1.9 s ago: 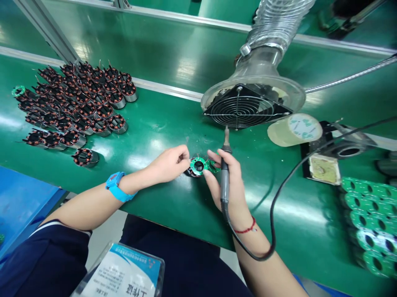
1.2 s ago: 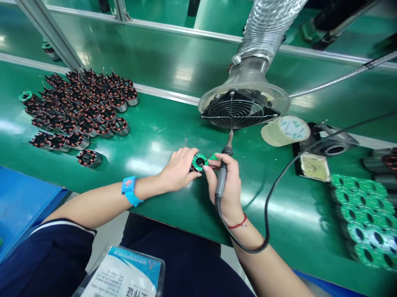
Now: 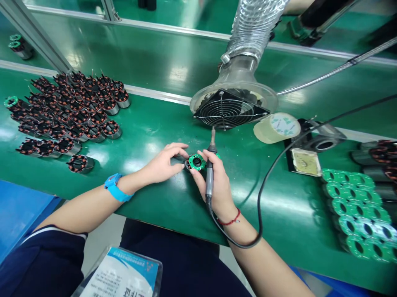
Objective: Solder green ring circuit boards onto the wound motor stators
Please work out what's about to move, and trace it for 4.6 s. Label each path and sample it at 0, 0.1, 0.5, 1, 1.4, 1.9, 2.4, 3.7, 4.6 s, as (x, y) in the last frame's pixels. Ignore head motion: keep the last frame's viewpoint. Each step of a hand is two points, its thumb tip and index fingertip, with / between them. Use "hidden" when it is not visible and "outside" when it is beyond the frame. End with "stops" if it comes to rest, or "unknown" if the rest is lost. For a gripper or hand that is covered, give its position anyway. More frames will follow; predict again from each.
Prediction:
soldering iron: (210, 172) (207, 171) (200, 171) (203, 169) (233, 175) (281, 156) (300, 162) (227, 171) (229, 165)
wound motor stator with green ring board: (195, 163) (194, 164) (193, 165) (194, 166) (190, 165) (171, 122) (177, 78) (143, 77) (143, 77)
left hand: (182, 168)/(191, 157) (183, 171)/(193, 153) (185, 170)/(193, 156) (186, 169)/(196, 156) (188, 171)/(191, 155) (180, 129)/(172, 117) (183, 83)/(176, 65) (188, 181)/(193, 163) (181, 174)/(194, 158)
right hand: (191, 170)/(201, 152) (188, 171)/(198, 153) (188, 169)/(190, 155) (190, 169)/(195, 153) (213, 168)/(222, 152) (269, 143)/(273, 131) (293, 147)/(297, 134) (215, 171)/(220, 158) (211, 161)/(225, 148)

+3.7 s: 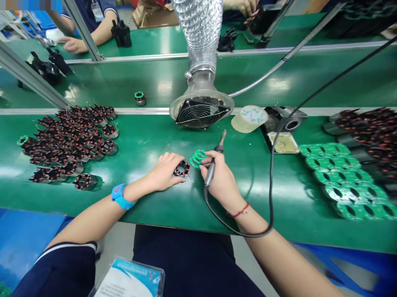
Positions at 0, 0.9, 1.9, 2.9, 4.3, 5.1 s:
soldering iron: (213, 165) (214, 159) (240, 198) (231, 210) (234, 201) (229, 195)
wound motor stator: (181, 169) (175, 168) (172, 169) (176, 170) stops
green ring circuit board: (201, 157) (201, 156) (188, 166) stops
left hand: (183, 181)/(184, 164) (175, 175)/(183, 159) (176, 176)/(180, 160) stops
right hand: (203, 167)/(205, 155) (200, 159)/(208, 146) (213, 185)/(211, 177) (206, 191)/(201, 189) (209, 187)/(206, 183) (211, 184)/(213, 170)

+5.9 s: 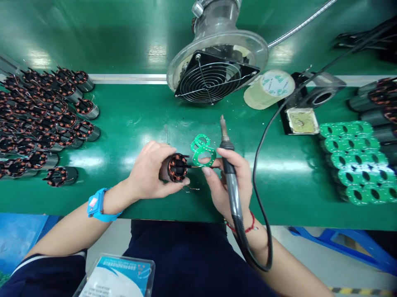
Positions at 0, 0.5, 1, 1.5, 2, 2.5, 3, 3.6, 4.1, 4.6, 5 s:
soldering iron: (231, 181) (244, 191) (242, 187) (246, 192) (246, 197) (245, 201) (246, 203) (246, 201) (219, 181) (216, 182) (228, 171)
wound motor stator: (174, 168) (169, 155) (170, 155) (170, 155) (170, 156) (170, 157) (171, 157) (171, 157) (171, 158) (167, 156) (175, 163)
green ring circuit board: (205, 157) (186, 158) (186, 158) (186, 158) (186, 158) (186, 158) (186, 158) (186, 158) (186, 158) (188, 159) (189, 162)
left hand: (189, 178)/(183, 152) (173, 164)/(175, 144) (173, 163)/(175, 147) (173, 163)/(175, 147) (174, 164)/(176, 149) (173, 163)/(175, 150) (173, 164)/(176, 150) (173, 163)/(175, 150) (172, 163)/(176, 150) (176, 164)/(171, 150) (182, 174)/(180, 157)
right hand: (205, 168)/(215, 149) (211, 175)/(206, 168) (212, 173)/(204, 170) (215, 179)/(206, 176) (217, 182)/(208, 179) (217, 186)/(208, 181) (215, 186)/(206, 182) (220, 186)/(212, 179) (202, 174)/(201, 157) (198, 170)/(198, 156) (199, 159)/(206, 141)

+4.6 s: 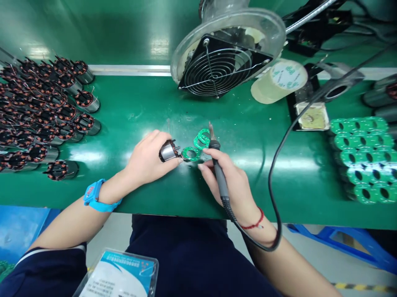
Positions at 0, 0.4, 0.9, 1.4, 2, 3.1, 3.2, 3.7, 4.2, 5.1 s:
soldering iron: (220, 177) (234, 166) (212, 176) (223, 171) (222, 167) (208, 172) (208, 169) (217, 172) (194, 166) (197, 168)
wound motor stator: (169, 151) (177, 158) (179, 162) (190, 162) (184, 163) (186, 160) (186, 160) (185, 161) (179, 156) (179, 151)
green ring circuit board: (191, 154) (192, 157) (197, 165) (201, 160) (201, 159) (189, 159) (188, 159) (186, 160) (179, 155) (180, 147)
left hand: (178, 159)/(173, 145) (184, 170)/(183, 152) (173, 169)/(184, 160) (186, 168)/(186, 172) (179, 167)/(167, 177) (192, 167)/(195, 154) (189, 166)/(196, 153) (187, 165)/(195, 155) (168, 163)/(173, 149) (174, 146)/(172, 149)
right hand: (201, 165)/(202, 151) (203, 153)/(211, 135) (187, 177)/(193, 154) (193, 171)/(208, 147) (193, 168)/(202, 142) (198, 166)/(191, 146) (198, 165)/(196, 145) (197, 165)/(201, 149) (187, 164)/(177, 148) (186, 160)/(177, 149)

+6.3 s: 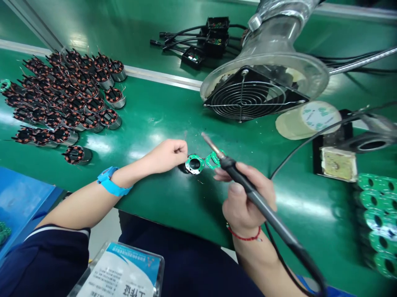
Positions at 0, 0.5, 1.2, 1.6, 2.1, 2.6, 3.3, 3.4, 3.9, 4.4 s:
soldering iron: (257, 198) (225, 173) (219, 187) (222, 190) (215, 190) (273, 209) (264, 205) (244, 195) (220, 179) (215, 179)
wound motor stator: (192, 165) (200, 163) (196, 166) stops
left hand: (183, 158)/(181, 160) (194, 164)/(184, 163) (189, 163)/(190, 165) (191, 161)/(188, 164) (189, 162)/(186, 164) (185, 163)/(184, 166) (184, 163)/(181, 166) (184, 163)/(182, 165) (193, 168)/(184, 164) (187, 164)/(184, 166)
right hand: (228, 181)/(236, 159) (204, 166)/(216, 145) (200, 176)/(205, 158) (203, 175)/(204, 160) (201, 177)/(199, 161) (236, 188)/(233, 173) (234, 188)/(236, 166) (222, 178)/(238, 154) (200, 173)/(206, 149) (193, 177)/(202, 154)

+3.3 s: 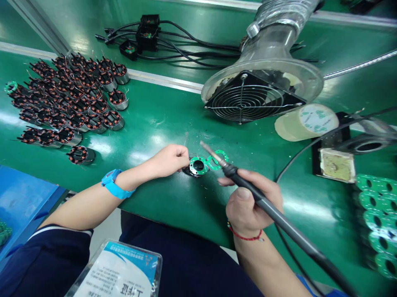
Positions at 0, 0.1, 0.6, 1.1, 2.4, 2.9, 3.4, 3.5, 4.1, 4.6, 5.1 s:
soldering iron: (264, 203) (245, 194) (221, 179) (216, 179) (248, 198) (268, 208) (254, 214) (245, 216) (222, 178) (222, 177) (213, 170)
wound motor stator: (195, 167) (195, 167) (197, 166) (195, 167) (193, 164) (194, 165) (192, 165) (193, 165) (193, 165) (193, 161) (194, 158)
green ring circuit board: (198, 166) (198, 166) (199, 164) (197, 166) (197, 162) (196, 163) (196, 163) (196, 163) (196, 162) (197, 159) (196, 157)
left hand: (185, 164)/(183, 166) (185, 163)/(183, 166) (195, 168)/(185, 164) (189, 165)/(186, 166) (188, 153)/(185, 158) (188, 153)/(185, 157) (189, 153)/(186, 156) (189, 153)/(186, 156) (186, 155)/(189, 151) (195, 172)/(195, 151) (190, 168)/(201, 149)
right hand: (235, 188)/(236, 165) (223, 178)/(238, 154) (201, 173)/(207, 149) (195, 176)/(203, 154) (223, 181)/(236, 159) (241, 193)/(227, 178) (224, 193)/(217, 180) (218, 195)/(215, 182) (200, 172)/(211, 151) (205, 168)/(211, 155) (197, 166)/(206, 146)

